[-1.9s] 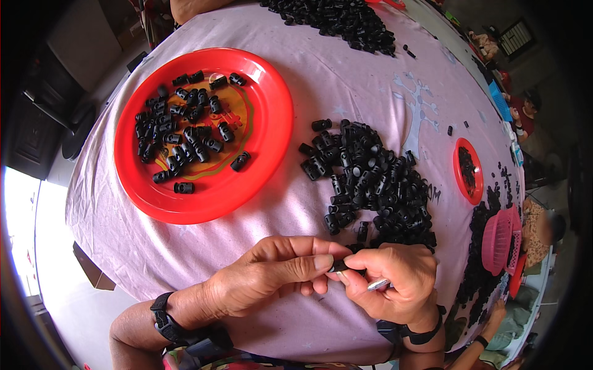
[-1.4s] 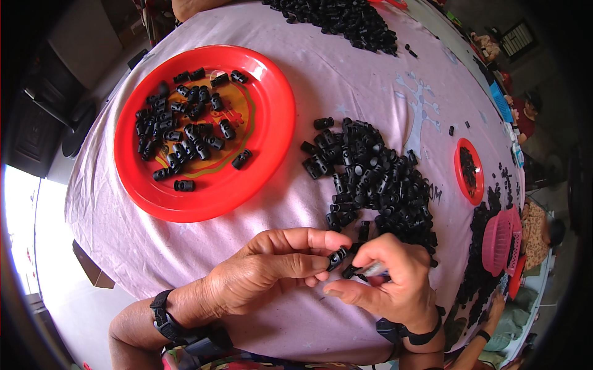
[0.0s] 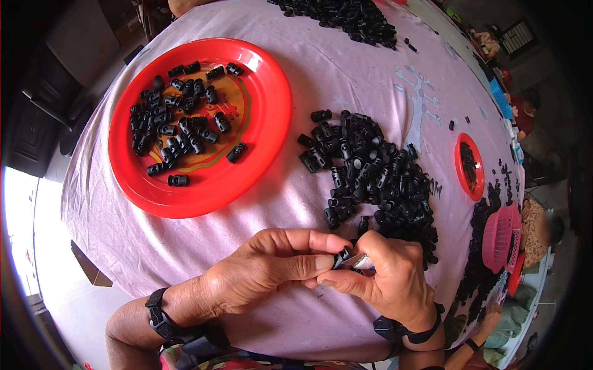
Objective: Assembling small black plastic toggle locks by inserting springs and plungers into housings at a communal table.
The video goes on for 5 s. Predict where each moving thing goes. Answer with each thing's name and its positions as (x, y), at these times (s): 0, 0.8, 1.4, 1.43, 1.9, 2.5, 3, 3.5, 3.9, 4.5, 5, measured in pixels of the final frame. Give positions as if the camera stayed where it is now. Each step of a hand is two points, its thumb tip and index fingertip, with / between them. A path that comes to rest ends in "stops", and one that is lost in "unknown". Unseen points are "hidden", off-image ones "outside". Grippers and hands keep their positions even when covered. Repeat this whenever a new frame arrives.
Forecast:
small metal craft knife: (359, 262) (361, 259) (359, 259) (359, 259) (357, 261) (359, 258) (358, 259) (359, 258) (356, 260) (362, 257) (377, 260)
right hand: (322, 281)/(365, 262) (322, 277)/(365, 259) (323, 278)/(367, 259) (323, 278)/(367, 259) (319, 276)/(363, 260) (322, 276)/(364, 258) (320, 278)/(362, 259) (320, 276)/(365, 258) (318, 277)/(362, 259) (324, 278)/(360, 252) (355, 261)/(353, 238)

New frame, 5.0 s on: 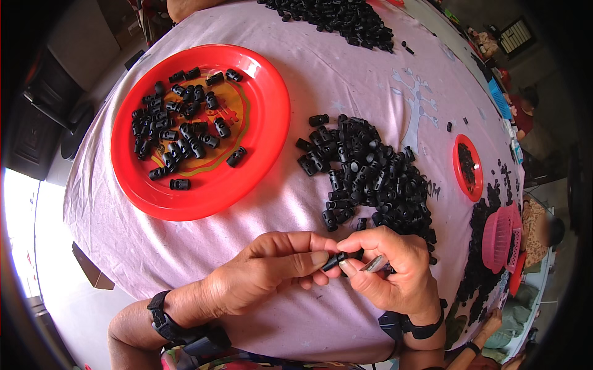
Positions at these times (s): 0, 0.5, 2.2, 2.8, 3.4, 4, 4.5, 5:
small metal craft knife: (374, 265) (371, 269) (363, 297) (353, 265) stops
right hand: (352, 266)/(350, 243) (347, 272)/(349, 247) (331, 277)/(342, 261) (315, 286)/(352, 262) (312, 290)/(355, 265) (311, 288)/(356, 266) (310, 287)/(351, 264) (311, 288)/(355, 268)

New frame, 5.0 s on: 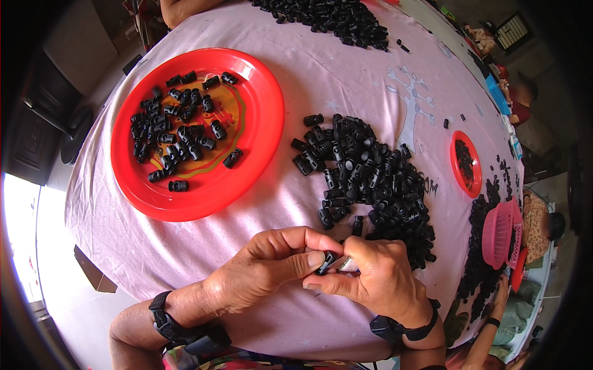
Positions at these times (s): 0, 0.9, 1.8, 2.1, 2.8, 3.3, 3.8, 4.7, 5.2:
small metal craft knife: (347, 265) (348, 263) (347, 264) (347, 264) (362, 270) (378, 267) (373, 269) (358, 266) (352, 263)
right hand: (308, 286)/(352, 266) (309, 286)/(345, 259) (308, 287)/(356, 265) (309, 285)/(352, 262) (328, 267)/(344, 251) (341, 268)/(344, 249) (344, 264)/(339, 240) (322, 278)/(349, 260) (317, 279)/(348, 259)

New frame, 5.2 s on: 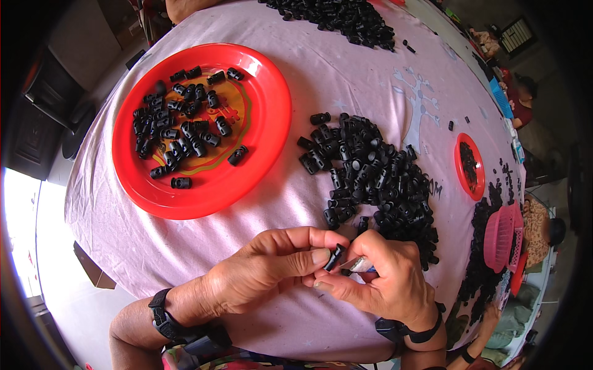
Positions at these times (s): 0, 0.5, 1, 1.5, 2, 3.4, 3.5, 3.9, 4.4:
black plastic toggle lock: (334, 257) (337, 261) (338, 261) (339, 261) (334, 257) (410, 241) (405, 233) (376, 232) (377, 236)
small metal craft knife: (358, 265) (358, 263) (357, 264) (357, 264) (363, 261) (426, 258) (419, 247) (401, 245) (410, 249)
left hand: (324, 257)/(341, 247) (326, 262)/(344, 251) (327, 263)/(340, 250) (326, 262)/(341, 251) (324, 256)/(339, 245) (387, 237)/(401, 225) (387, 231)/(402, 218) (363, 237)/(376, 225) (363, 243)/(380, 225)
right hand: (322, 281)/(353, 260) (319, 284)/(357, 259) (318, 285)/(366, 265) (317, 285)/(367, 266) (321, 278)/(351, 248) (401, 260)/(422, 233) (395, 251)/(415, 223) (368, 250)/(383, 207) (373, 252)/(386, 208)

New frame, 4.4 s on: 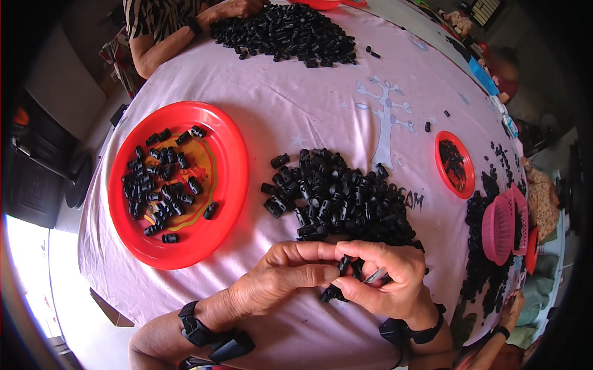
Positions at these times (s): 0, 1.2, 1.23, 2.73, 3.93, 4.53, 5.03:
small metal craft knife: (376, 276) (382, 277) (381, 277) (363, 267) (362, 269) (361, 269) (368, 271)
left hand: (331, 273)/(350, 252) (334, 265)/(345, 250) (333, 265)/(344, 252) (334, 264)/(352, 251) (333, 268)/(350, 254) (334, 266)/(349, 254) (331, 261)/(344, 248)
right hand: (342, 281)/(345, 242) (355, 274)/(360, 266) (355, 274)/(360, 267) (325, 286)/(362, 267) (323, 288)/(363, 270) (324, 285)/(364, 273) (332, 282)/(356, 262)

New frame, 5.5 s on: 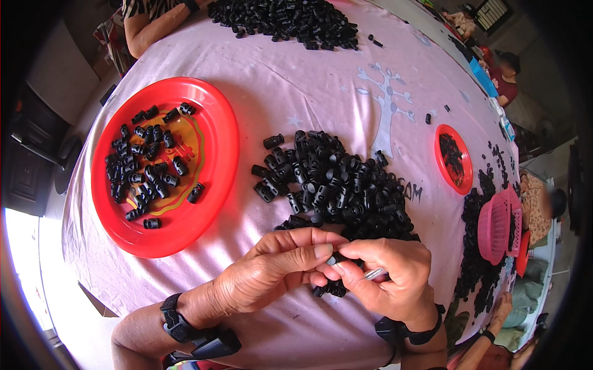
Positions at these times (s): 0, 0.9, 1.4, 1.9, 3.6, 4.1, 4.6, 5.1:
small metal craft knife: (374, 274) (365, 296) (373, 268) (360, 261) (358, 265) stops
left hand: (324, 246)/(344, 242) (327, 260)/(345, 234) (322, 258)/(341, 231) (325, 261)/(347, 239) (327, 262)/(346, 246) (328, 259)/(347, 245) (327, 262)/(345, 247) (330, 266)/(347, 249)
right hand: (341, 263)/(348, 251) (353, 263)/(350, 258) (344, 270)/(355, 258) (322, 285)/(347, 249) (318, 283)/(364, 268) (319, 283)/(368, 266) (319, 284)/(364, 265) (318, 285)/(368, 271)

